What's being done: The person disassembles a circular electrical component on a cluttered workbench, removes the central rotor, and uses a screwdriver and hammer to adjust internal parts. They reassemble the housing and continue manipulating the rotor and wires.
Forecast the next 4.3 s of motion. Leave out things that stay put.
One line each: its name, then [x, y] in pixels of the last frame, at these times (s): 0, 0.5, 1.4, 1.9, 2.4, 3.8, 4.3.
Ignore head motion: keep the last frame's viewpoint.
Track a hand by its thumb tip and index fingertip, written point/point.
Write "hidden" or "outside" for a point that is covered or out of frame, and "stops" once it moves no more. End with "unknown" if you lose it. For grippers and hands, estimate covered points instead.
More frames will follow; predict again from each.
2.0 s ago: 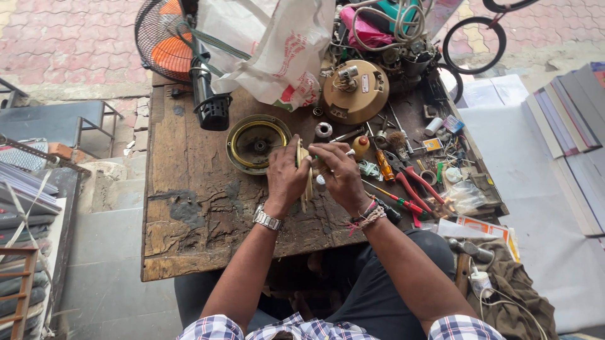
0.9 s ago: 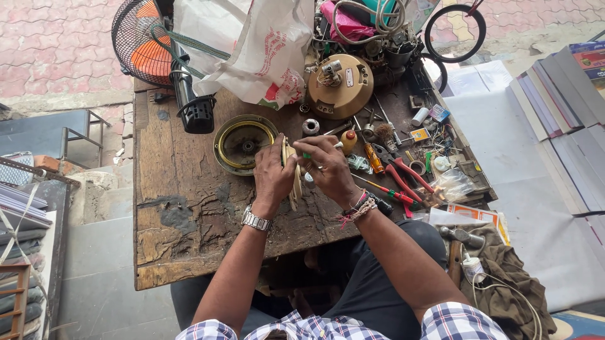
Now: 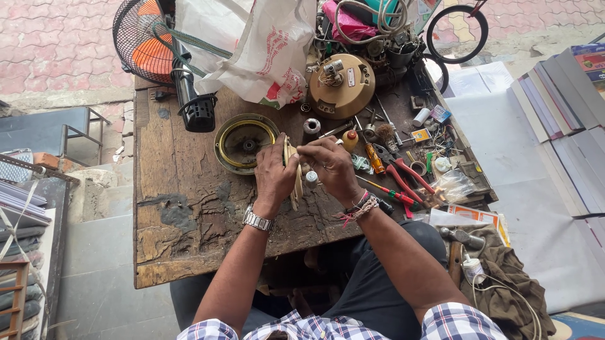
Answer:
right hand: [301, 160]/[297, 147] [306, 156]/[300, 145] [304, 161]/[299, 145] [310, 153]/[306, 144] [322, 166]/[315, 148] [319, 196]/[330, 167] [316, 194]/[309, 163]

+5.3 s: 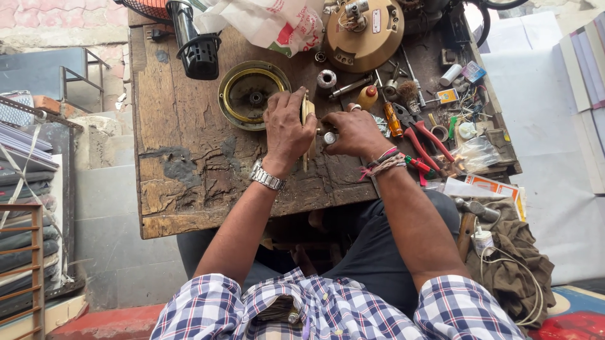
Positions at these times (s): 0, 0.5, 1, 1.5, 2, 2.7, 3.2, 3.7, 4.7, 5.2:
beige fan motor housing with shaft: [308, 129] [302, 129] [298, 130] [281, 151] [278, 147] stops
capacitor with terminal block: [329, 135] [361, 134] [350, 144] [332, 143] [320, 149] [316, 150] stops
small green screwdriver: hidden [365, 128] hidden hidden hidden hidden [336, 113] [323, 128] [316, 138] [317, 136]
left hand: [309, 117]/[300, 90] [301, 114]/[295, 89] [293, 114]/[286, 91] [257, 150]/[242, 132] [249, 138]/[236, 127] [324, 152]/[322, 143] [333, 155]/[322, 147] stops
right hand: [328, 153]/[326, 122] [355, 152]/[351, 119] [350, 162]/[343, 132] [332, 155]/[320, 122] [323, 160]/[306, 132] [333, 166]/[314, 116] [333, 114]/[330, 103] [317, 132]/[315, 118] [310, 133]/[306, 116] [315, 131]/[308, 118]

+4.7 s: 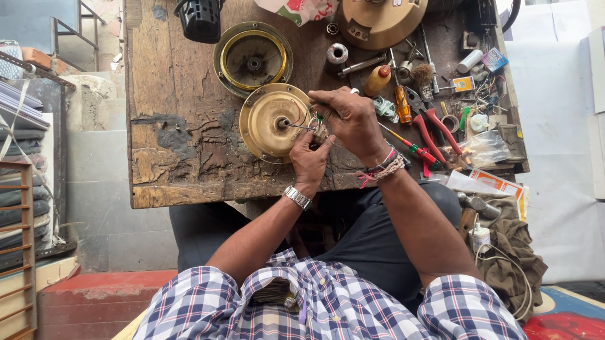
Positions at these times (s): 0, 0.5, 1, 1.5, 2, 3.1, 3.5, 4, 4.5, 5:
capacitor with terminal block: [319, 135] [319, 135] [319, 131] [328, 130] [214, 131] [266, 78] [172, 137] stops
small green screwdriver: [320, 117] [322, 114] [324, 109] [389, 82] hidden hidden [368, 94] [390, 89] [369, 106] [349, 122]
left hand: [334, 137]/[325, 129] [335, 138]/[327, 131] [334, 136]/[326, 131] [345, 136]/[336, 124] [217, 127]/[219, 125] [275, 96]/[263, 72] [180, 145]/[165, 132] [235, 130]/[224, 115] [252, 128]/[230, 108] [247, 125]/[237, 118]
right hand: [314, 111]/[311, 93] [319, 110]/[313, 95] [312, 116]/[309, 97] [401, 57]/[405, 46] [362, 76]/[363, 68] [309, 118]/[306, 98] [360, 102]/[360, 82] [376, 101]/[393, 88] [373, 111]/[379, 104] [354, 139]/[357, 126]

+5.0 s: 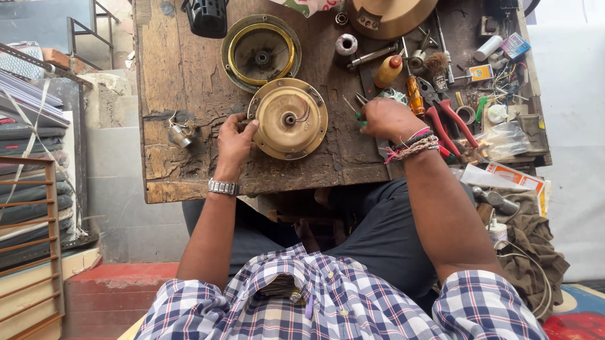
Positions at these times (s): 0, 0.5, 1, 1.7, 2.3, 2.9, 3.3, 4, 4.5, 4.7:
beige fan motor housing with shaft: [287, 119] [293, 119] [339, 97] [333, 100] [329, 104] [327, 105] [328, 106] [329, 101] [328, 89] [328, 89]
small green screwdriver: [358, 116] [358, 129] stops
left hand: [257, 120]/[247, 113] [266, 112]/[264, 112] [324, 93]/[325, 78] [342, 117]/[306, 74] [338, 119]/[306, 78] [295, 103]/[320, 117] [287, 124]/[305, 140] [302, 105]/[281, 68] [328, 84]/[316, 43] [331, 87]/[321, 44]
right hand: [365, 132]/[368, 119] [357, 111]/[362, 102] [351, 99]/[351, 76] [343, 115]/[340, 82] [340, 123]/[336, 90] [337, 127]/[331, 94] [340, 123]/[333, 92] [335, 117]/[333, 81] [367, 94]/[361, 73] [355, 105]/[349, 81]

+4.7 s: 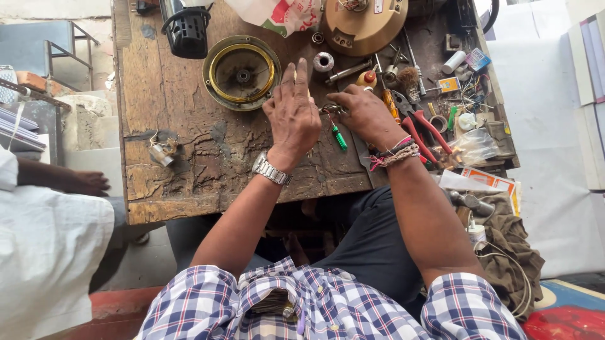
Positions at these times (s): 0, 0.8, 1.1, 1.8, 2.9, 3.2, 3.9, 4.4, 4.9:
beige fan motor housing with shaft: [308, 104] [307, 103] [293, 121] [289, 143] [295, 145] [295, 145] stops
left hand: [311, 102]/[300, 62] [307, 97]/[301, 61] [296, 116]/[282, 87] [285, 169]/[266, 141] [289, 128]/[285, 122] [292, 117]/[289, 111] [296, 113]/[299, 107] [297, 117]/[292, 113] [287, 125]/[281, 125]
right hand: [336, 118]/[328, 96] [344, 105]/[340, 87] [314, 119]/[321, 119] [287, 132]/[283, 121] [299, 121]/[297, 118] [298, 118]/[297, 116] [302, 118]/[301, 114] [302, 123]/[303, 120] [299, 136]/[301, 138]

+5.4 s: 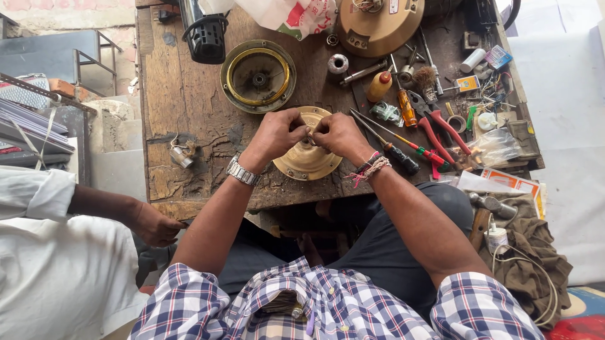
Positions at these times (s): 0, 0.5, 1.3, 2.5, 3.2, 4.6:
right hand: [314, 136]/[318, 139] [313, 136]/[310, 132] [309, 139]/[307, 132] [313, 139]/[318, 136] [313, 141]/[311, 130] [311, 137]/[311, 134]

